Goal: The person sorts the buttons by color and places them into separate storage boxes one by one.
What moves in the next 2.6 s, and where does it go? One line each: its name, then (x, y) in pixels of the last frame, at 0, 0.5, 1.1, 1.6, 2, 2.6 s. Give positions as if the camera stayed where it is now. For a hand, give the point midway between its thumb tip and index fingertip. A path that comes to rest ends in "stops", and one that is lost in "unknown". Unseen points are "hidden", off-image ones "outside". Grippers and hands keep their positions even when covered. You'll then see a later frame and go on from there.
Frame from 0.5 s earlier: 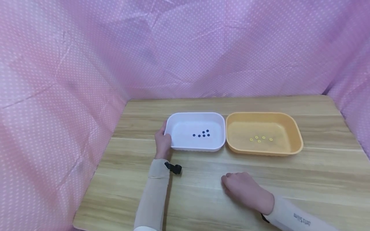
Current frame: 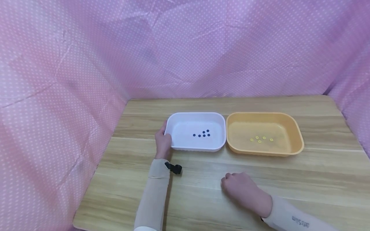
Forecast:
small yellow button: hidden hidden hidden (236, 142) (240, 135) (243, 131)
right hand: (230, 187) (229, 191) (228, 181) (237, 143) (243, 137) (246, 134)

